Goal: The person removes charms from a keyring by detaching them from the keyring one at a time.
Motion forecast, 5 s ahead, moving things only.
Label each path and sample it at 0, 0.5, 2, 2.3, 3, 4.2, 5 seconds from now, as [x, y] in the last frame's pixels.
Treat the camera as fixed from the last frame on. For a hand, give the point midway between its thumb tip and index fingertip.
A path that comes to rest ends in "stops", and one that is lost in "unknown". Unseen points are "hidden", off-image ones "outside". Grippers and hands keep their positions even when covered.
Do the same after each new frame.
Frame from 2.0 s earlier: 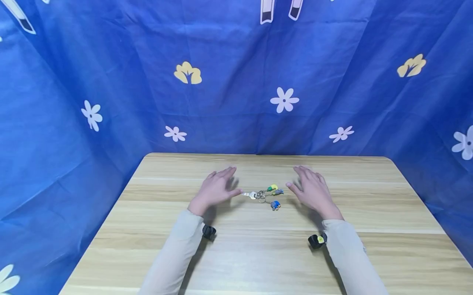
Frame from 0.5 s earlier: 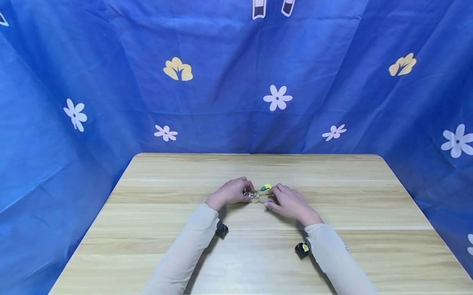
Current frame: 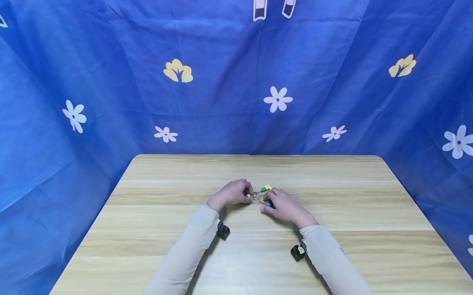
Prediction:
right hand: [250, 206] [254, 207] [254, 201] [254, 201] [251, 202] [255, 196] [255, 197]

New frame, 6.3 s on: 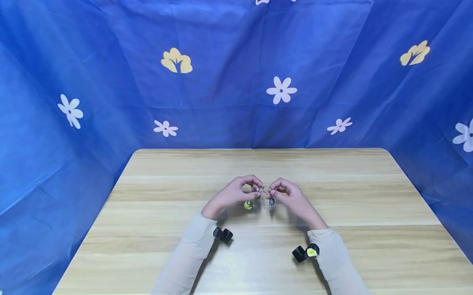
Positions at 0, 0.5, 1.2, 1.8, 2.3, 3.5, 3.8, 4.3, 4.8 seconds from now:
blue charm on a ring: [272, 201] [272, 204] [268, 206] [271, 205] [268, 203] [270, 204] [268, 203] [267, 204] [262, 205]

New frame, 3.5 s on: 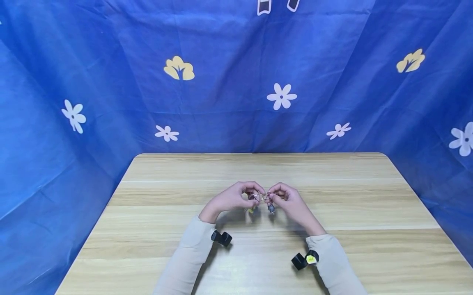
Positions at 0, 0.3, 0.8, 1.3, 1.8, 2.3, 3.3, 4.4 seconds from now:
blue charm on a ring: [271, 208] [270, 207] [269, 208] [264, 209] [261, 209] [265, 209] stops

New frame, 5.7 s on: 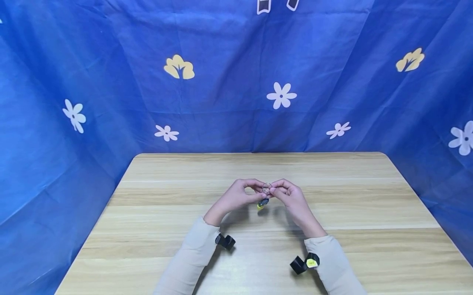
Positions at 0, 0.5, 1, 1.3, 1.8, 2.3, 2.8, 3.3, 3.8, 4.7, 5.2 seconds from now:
blue charm on a ring: [265, 202] [267, 201] [270, 201] [271, 203] [268, 196] [267, 199] [268, 200] [275, 197] [288, 190] [284, 193] [283, 191]
left hand: [255, 193] [253, 192] [254, 194] [254, 193] [252, 192] [251, 191] [251, 191] [251, 188] [249, 183] [248, 185] [247, 187]
right hand: [258, 189] [259, 190] [262, 189] [261, 187] [260, 188] [258, 190] [257, 191] [264, 186] [278, 179] [274, 182] [273, 178]

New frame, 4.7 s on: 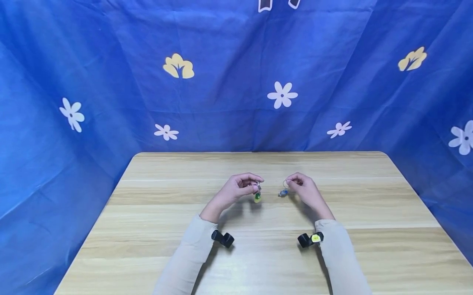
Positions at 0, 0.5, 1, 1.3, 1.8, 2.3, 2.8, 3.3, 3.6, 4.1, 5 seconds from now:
keyring with key and charms: [257, 192] [258, 192] [257, 193] [256, 191] [258, 192] [261, 196] [262, 201] [264, 201] [264, 199] [263, 196] [260, 196]
left hand: [248, 186] [247, 188] [247, 189] [247, 188] [247, 188] [249, 193] stops
right hand: [275, 182] [273, 178] [272, 177] [272, 177] [267, 178] [250, 190] [251, 195] [253, 194] [254, 192] [256, 188] [257, 189]

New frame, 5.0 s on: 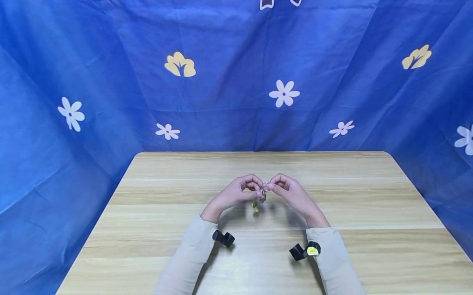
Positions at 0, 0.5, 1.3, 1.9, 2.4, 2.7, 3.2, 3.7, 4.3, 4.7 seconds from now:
left hand: [250, 193] [249, 195] [246, 192] [246, 190] [246, 190] [246, 186] [247, 183] [247, 184] [251, 187] [252, 191]

